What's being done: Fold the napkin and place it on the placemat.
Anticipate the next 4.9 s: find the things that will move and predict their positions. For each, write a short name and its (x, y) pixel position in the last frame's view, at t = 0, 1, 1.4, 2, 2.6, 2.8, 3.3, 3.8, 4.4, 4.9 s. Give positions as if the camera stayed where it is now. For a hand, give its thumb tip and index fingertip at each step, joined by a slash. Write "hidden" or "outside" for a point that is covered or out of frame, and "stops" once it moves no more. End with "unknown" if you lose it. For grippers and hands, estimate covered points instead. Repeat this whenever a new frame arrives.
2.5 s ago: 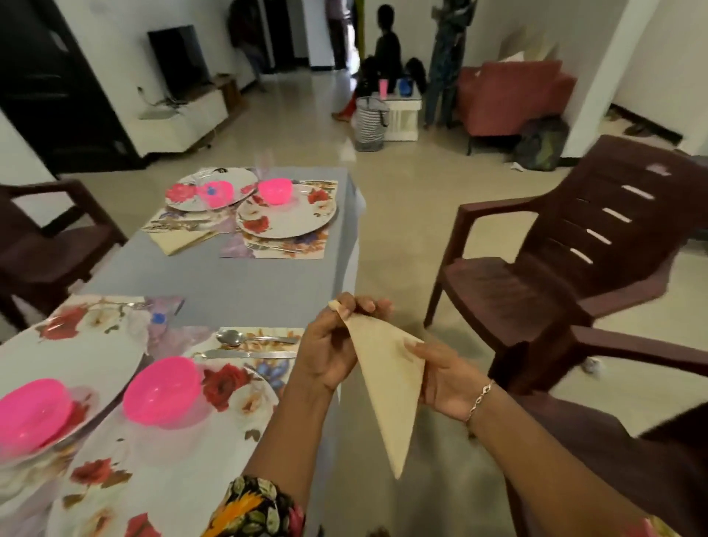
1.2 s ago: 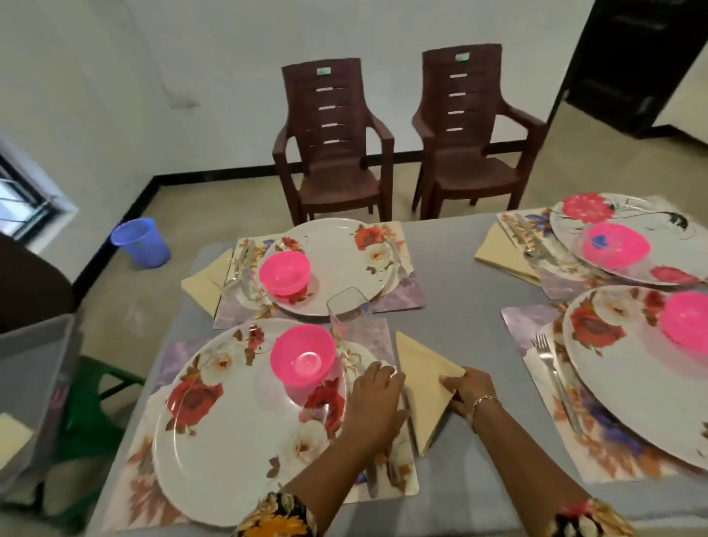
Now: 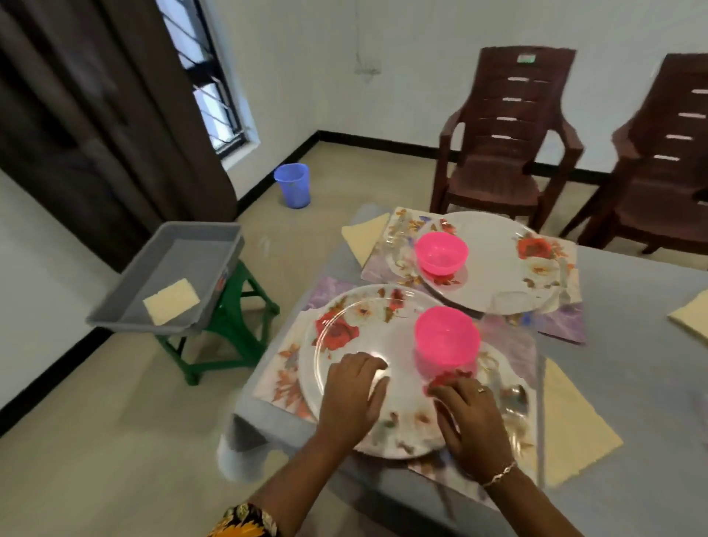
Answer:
yellow paper napkin: (171, 301) (171, 301) (171, 301) (173, 304) (177, 303) (175, 280) (166, 257) (174, 316) (308, 431) (436, 452)
left hand: (389, 377)/(390, 367) (72, 330)/(73, 329) (71, 299)/(66, 300) (138, 299)/(141, 299) (147, 299)/(150, 300) (149, 289)/(153, 292) (147, 242)/(152, 239) (124, 277)/(117, 284) (284, 364)/(302, 371) (377, 393)/(409, 367)
right hand: (439, 404)/(429, 389) (134, 304)/(128, 302) (147, 277)/(145, 277) (188, 294)/(196, 295) (184, 292)/(181, 287) (171, 272)/(167, 266) (120, 267)/(121, 262) (171, 343)/(182, 341) (321, 487)/(318, 471) (506, 485)/(499, 466)

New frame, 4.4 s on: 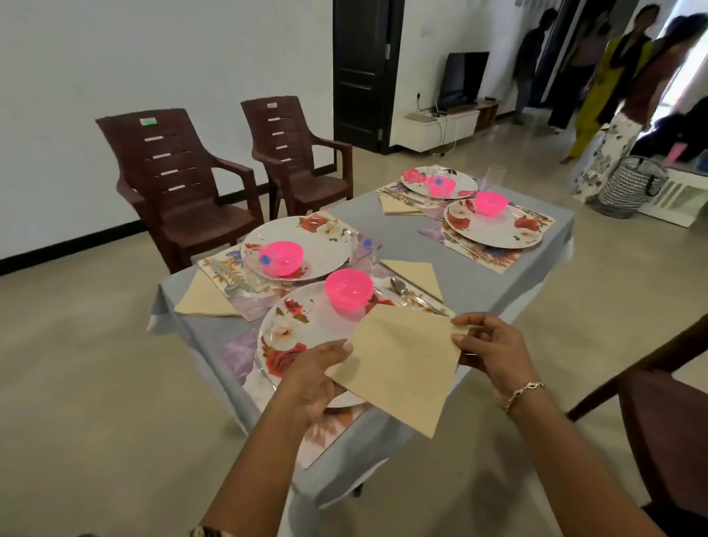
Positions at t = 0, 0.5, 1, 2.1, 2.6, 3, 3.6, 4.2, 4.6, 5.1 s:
yellow paper napkin: (400, 365) (434, 301) (471, 263) (598, 205) (573, 186) (551, 188) (534, 198) (521, 204) (524, 201) (528, 202)
left hand: (354, 348)/(359, 345) (392, 314)/(383, 291) (435, 270)/(438, 257) (603, 193)/(591, 189) (564, 176)/(567, 174) (545, 179)/(540, 174) (533, 191)/(525, 187) (537, 209)/(518, 198) (540, 209)/(524, 199) (494, 233)/(487, 235)
right hand: (453, 339)/(452, 325) (468, 267)/(462, 262) (508, 247)/(506, 235) (601, 178)/(606, 172) (578, 160)/(571, 164) (554, 185)/(551, 185) (535, 200)/(538, 195) (541, 218)/(532, 210) (540, 212)/(534, 206) (535, 211)/(529, 212)

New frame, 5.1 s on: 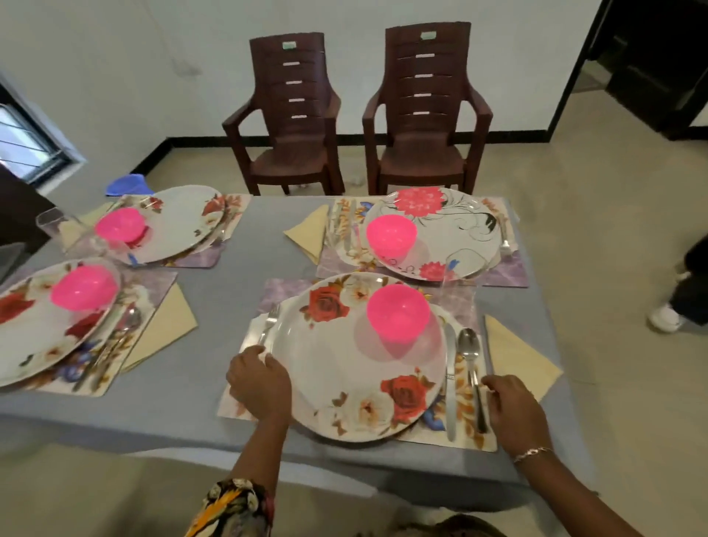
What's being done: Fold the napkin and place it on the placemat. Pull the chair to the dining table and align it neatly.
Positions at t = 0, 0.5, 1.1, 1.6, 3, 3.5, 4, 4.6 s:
floral placemat: (249, 382) (260, 396) (251, 397) stops
left hand: (266, 358)/(260, 352) (235, 382)/(222, 381) (231, 385)/(220, 389) (228, 386)/(221, 392) (474, 385)/(471, 375) (454, 347)/(451, 339) (451, 357)/(442, 358) (516, 363)/(513, 360)
right hand: (490, 394)/(483, 386) (485, 407)/(492, 399) (489, 413)/(494, 401) (484, 418)/(495, 408) (599, 370)/(592, 364) (539, 288)/(551, 290) (463, 254)/(472, 244) (497, 237)/(494, 240)

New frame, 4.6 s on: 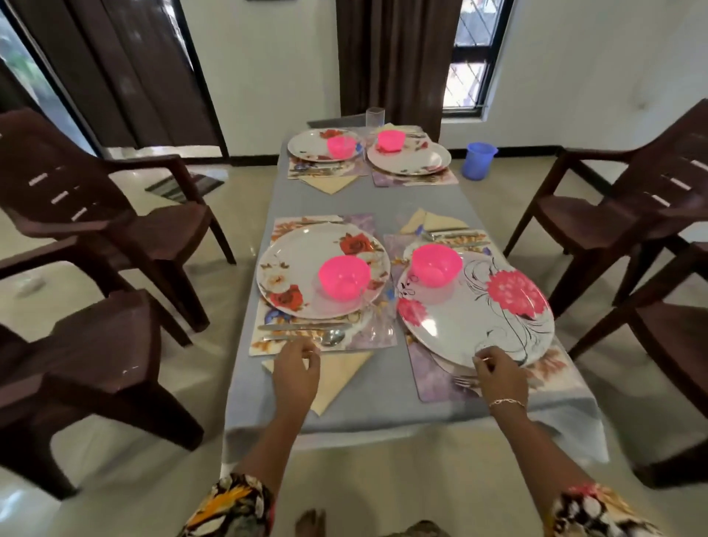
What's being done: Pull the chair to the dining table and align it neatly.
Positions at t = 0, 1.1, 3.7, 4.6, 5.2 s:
left hand: (311, 353)/(314, 351) (241, 416)/(239, 428) (232, 388)/(230, 386) (247, 352)/(238, 357) (246, 356)/(237, 361)
right hand: (477, 360)/(477, 362) (564, 388)/(560, 411) (515, 351)/(533, 332) (377, 352)/(387, 318) (377, 353)/(385, 318)

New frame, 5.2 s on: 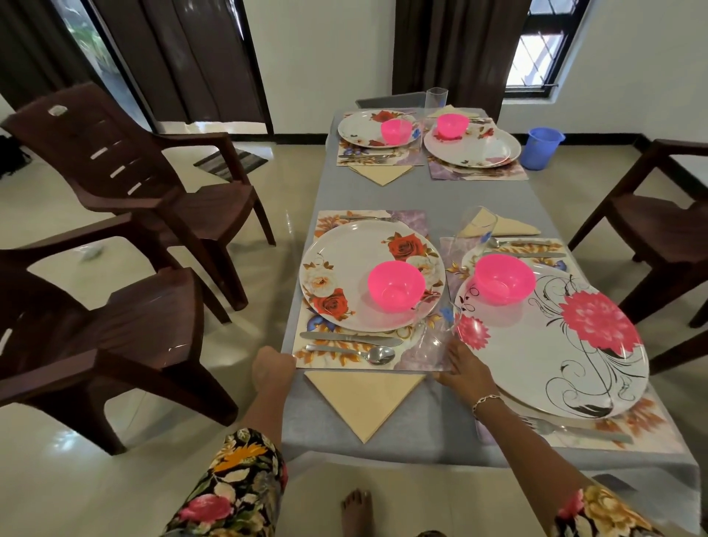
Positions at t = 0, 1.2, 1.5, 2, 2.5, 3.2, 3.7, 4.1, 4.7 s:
left hand: (289, 359)/(280, 362) (505, 476)/(482, 424) (496, 473)/(494, 416) (431, 452)/(423, 399) (272, 386)/(271, 372) (230, 299)/(230, 305) (285, 232)/(290, 225) (309, 168)/(313, 181) (306, 129)/(308, 136)
right hand: (431, 373)/(441, 334) (551, 433)/(618, 418) (551, 434)/(623, 421) (519, 440)/(534, 406) (368, 397)/(357, 375) (294, 311)/(298, 299) (316, 245)/(324, 242) (340, 201)/(346, 197) (332, 138)/(336, 135)

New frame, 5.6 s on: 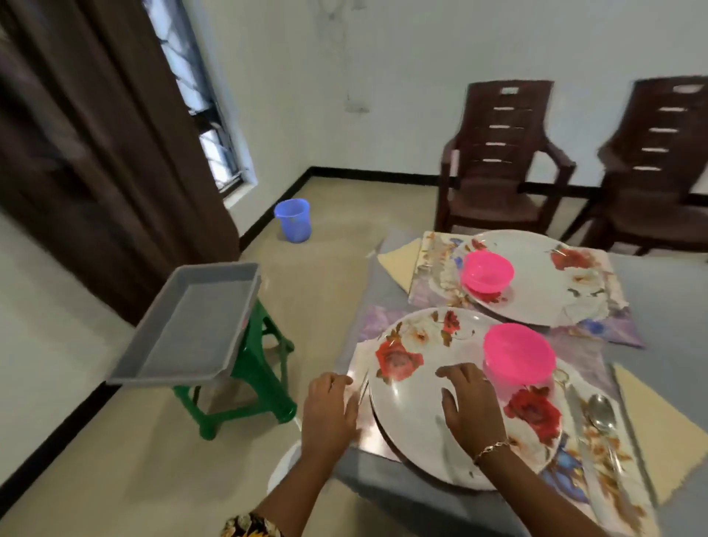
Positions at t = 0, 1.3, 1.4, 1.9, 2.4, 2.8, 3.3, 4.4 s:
left hand: (358, 392)/(353, 386) (342, 413)/(346, 379) (334, 426)/(341, 403) outside outside unknown
right hand: (448, 397)/(439, 379) outside/(480, 519) outside outside unknown

